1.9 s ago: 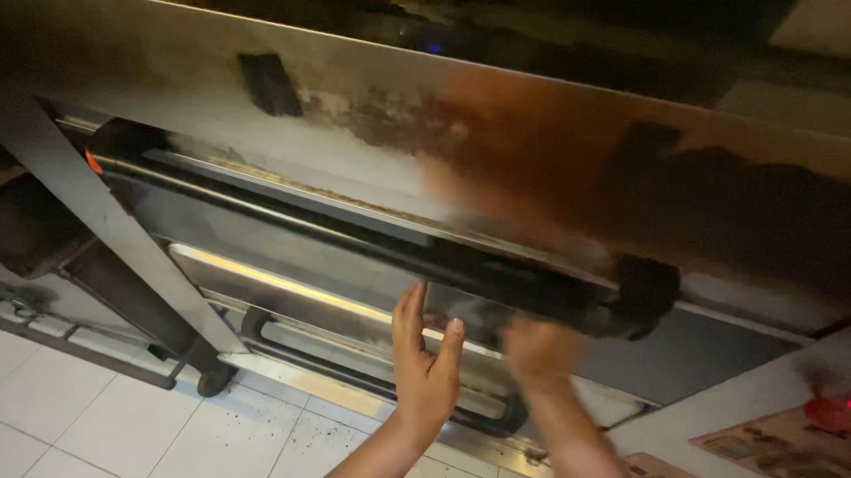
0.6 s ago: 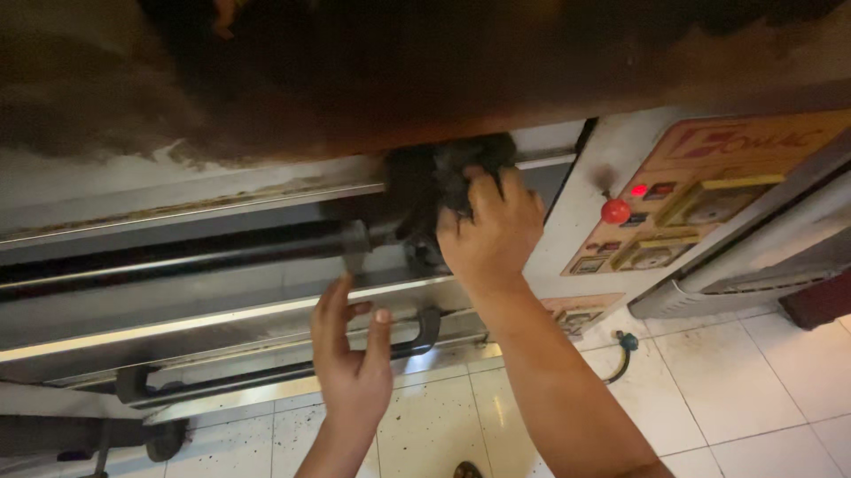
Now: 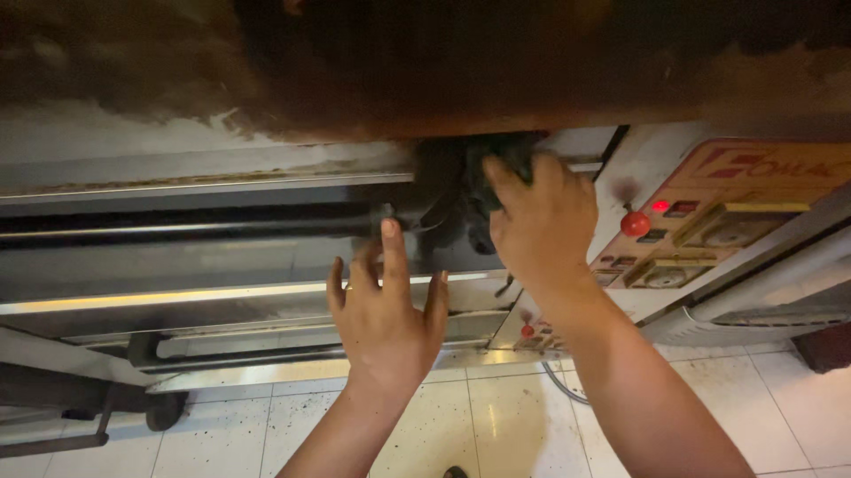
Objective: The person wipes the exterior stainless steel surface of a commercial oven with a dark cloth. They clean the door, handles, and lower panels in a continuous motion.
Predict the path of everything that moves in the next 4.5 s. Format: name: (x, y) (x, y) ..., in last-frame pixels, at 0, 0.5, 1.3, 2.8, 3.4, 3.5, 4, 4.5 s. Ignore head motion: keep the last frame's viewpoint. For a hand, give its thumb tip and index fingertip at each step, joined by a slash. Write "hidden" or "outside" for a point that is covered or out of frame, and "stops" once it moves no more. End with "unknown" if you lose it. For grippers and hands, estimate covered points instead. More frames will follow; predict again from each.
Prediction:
dark cloth: (495, 173) (511, 169) (511, 179) (500, 302) (389, 323) (403, 306) (331, 317) (276, 330)
left hand: (439, 276)/(386, 221) (425, 278)/(408, 219) (424, 286)/(417, 217) (422, 376)/(407, 324) (340, 400)/(306, 359) (322, 400)/(286, 361) (240, 379)/(210, 345) (197, 392)/(171, 362)
right hand: (499, 209)/(485, 156) (509, 224)/(495, 167) (478, 242)/(513, 140) (496, 322)/(521, 272) (394, 332)/(389, 280) (388, 341)/(385, 282) (317, 357)/(320, 292) (274, 377)/(256, 311)

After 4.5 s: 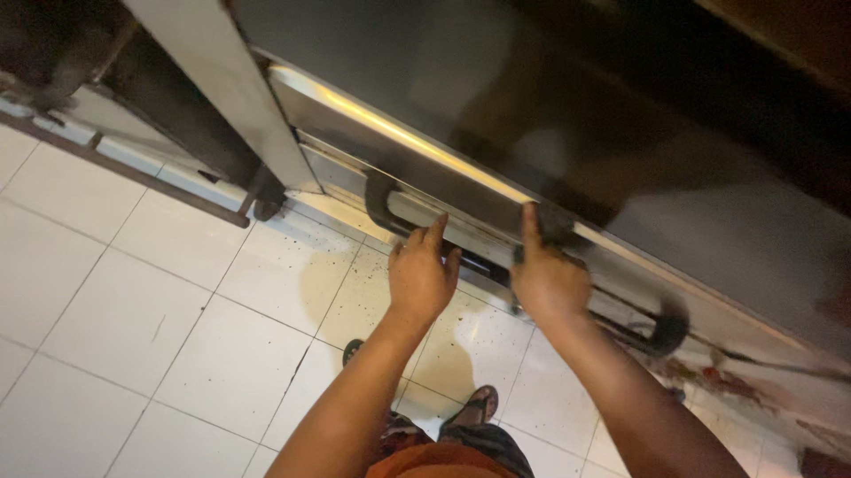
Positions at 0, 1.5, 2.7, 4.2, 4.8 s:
dark cloth: (545, 232) (485, 248) (451, 297) (548, 278) (497, 253)
left hand: (457, 253)/(445, 213) (460, 268)/(458, 257) (414, 349)/(368, 288) (531, 296)/(536, 260) (509, 272)/(497, 254)
right hand: (514, 272)/(536, 204) (497, 276)/(512, 250) (464, 302)/(455, 287) (552, 307)/(572, 275) (504, 304)/(513, 258)

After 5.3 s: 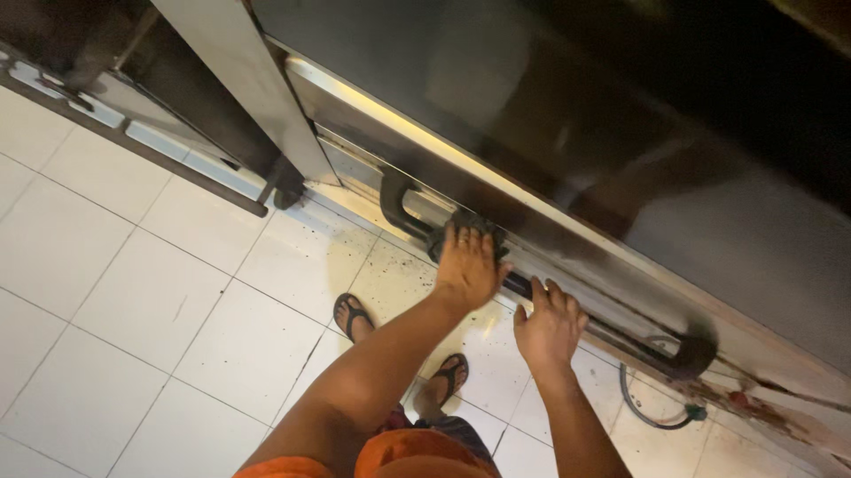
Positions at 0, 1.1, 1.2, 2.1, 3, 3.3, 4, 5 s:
dark cloth: (469, 235) (410, 222) (405, 228) (293, 239) (333, 227) (326, 205) (323, 198) (319, 186)
left hand: (514, 261)/(491, 224) (418, 222)/(415, 220) (401, 231)/(393, 233) (318, 233)/(328, 224) (339, 227)/(321, 204) (357, 234)/(348, 195) (345, 213)/(342, 193) (310, 178)/(315, 156)
right hand: (516, 307)/(531, 276) (433, 272)/(441, 235) (430, 277)/(443, 233) (322, 249)/(339, 196) (342, 218)/(346, 202) (343, 232)/(339, 216) (336, 230)/(337, 211) (341, 230)/(346, 205)

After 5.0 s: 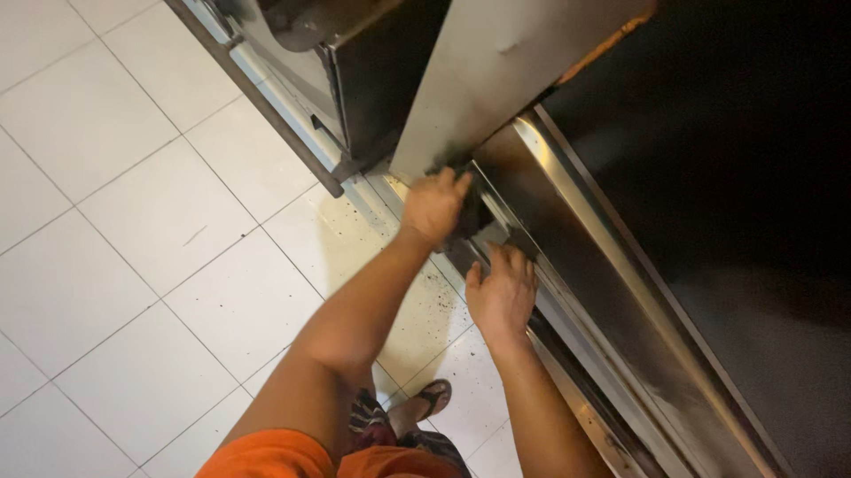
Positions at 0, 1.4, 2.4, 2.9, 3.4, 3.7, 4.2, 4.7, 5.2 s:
dark cloth: (459, 206) (470, 211) (482, 238) (489, 228) (463, 254) (543, 298) (515, 299) (511, 290) (518, 288)
left hand: (453, 196)/(466, 176) (479, 230)/(494, 214) (486, 213)/(484, 201) (486, 217)/(480, 214) (495, 301)/(491, 286) (524, 294)/(516, 248) (507, 269)/(490, 238) (500, 274)/(483, 229) (498, 283)/(479, 229)
right hand: (478, 265)/(492, 242) (485, 268)/(491, 244) (486, 261)/(489, 240) (492, 263)/(493, 246) (499, 305)/(522, 271) (552, 268)/(580, 264) (523, 256)/(527, 229) (513, 267)/(523, 231) (534, 266)/(532, 230)

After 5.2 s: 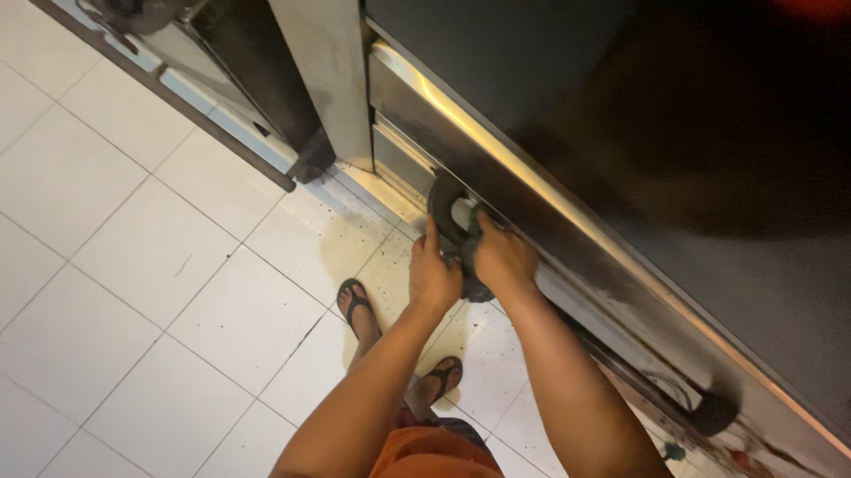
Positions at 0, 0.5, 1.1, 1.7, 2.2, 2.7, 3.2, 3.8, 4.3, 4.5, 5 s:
dark cloth: (475, 263) (490, 268) (538, 288) (633, 356) (569, 306) (692, 394) (610, 332) (699, 367) (630, 338) (661, 350) (681, 381)
left hand: (455, 262)/(425, 213) (465, 262)/(422, 219) (549, 295)/(534, 261) (570, 326)/(573, 288) (568, 316)/(549, 270) (568, 320)/(538, 277) (620, 343)/(619, 308) (675, 372)/(677, 357) (600, 313)/(609, 303) (650, 337)/(654, 329) (616, 329)/(623, 325)
right hand: (485, 239)/(479, 204) (513, 259)/(509, 229) (546, 273)/(545, 254) (656, 349)/(647, 318) (602, 299)/(598, 279) (696, 374)/(690, 369) (651, 318)/(638, 322) (685, 368)/(688, 368) (616, 311)/(614, 311) (669, 349)/(675, 328) (638, 341)/(641, 339)

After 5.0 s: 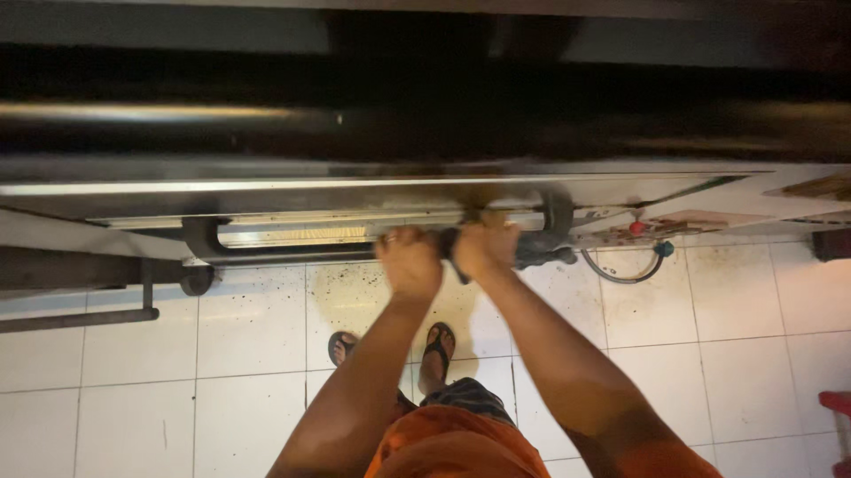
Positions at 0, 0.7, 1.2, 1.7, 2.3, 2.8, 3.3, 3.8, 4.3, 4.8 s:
dark cloth: (512, 247) (526, 246) (491, 232) (519, 252) (511, 255) (422, 242) (344, 242) (399, 264) (292, 240) (442, 242)
left hand: (425, 252)/(433, 242) (490, 249)/(494, 250) (469, 247)/(468, 246) (450, 260)/(452, 249) (428, 254)/(428, 248) (392, 252)/(396, 247) (316, 261)/(318, 247) (303, 262)/(309, 257) (269, 263)/(276, 250) (422, 256)/(422, 254)
right hand: (459, 243)/(466, 237) (521, 249)/(531, 246) (492, 229)/(499, 227) (464, 222)/(465, 199) (457, 239)/(459, 231) (430, 235)/(434, 212) (350, 243)/(341, 214) (334, 242)/(331, 222) (293, 240)/(287, 222) (440, 246)/(439, 230)

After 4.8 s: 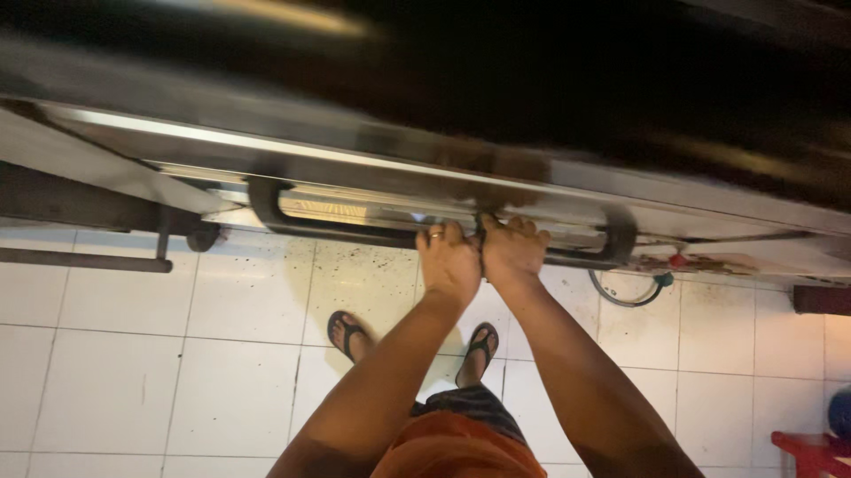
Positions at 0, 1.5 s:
dark cloth: (489, 234) (511, 246)
left hand: (473, 245)/(471, 244) (526, 285)/(530, 280)
right hand: (488, 238)/(488, 221) (552, 258)/(548, 237)

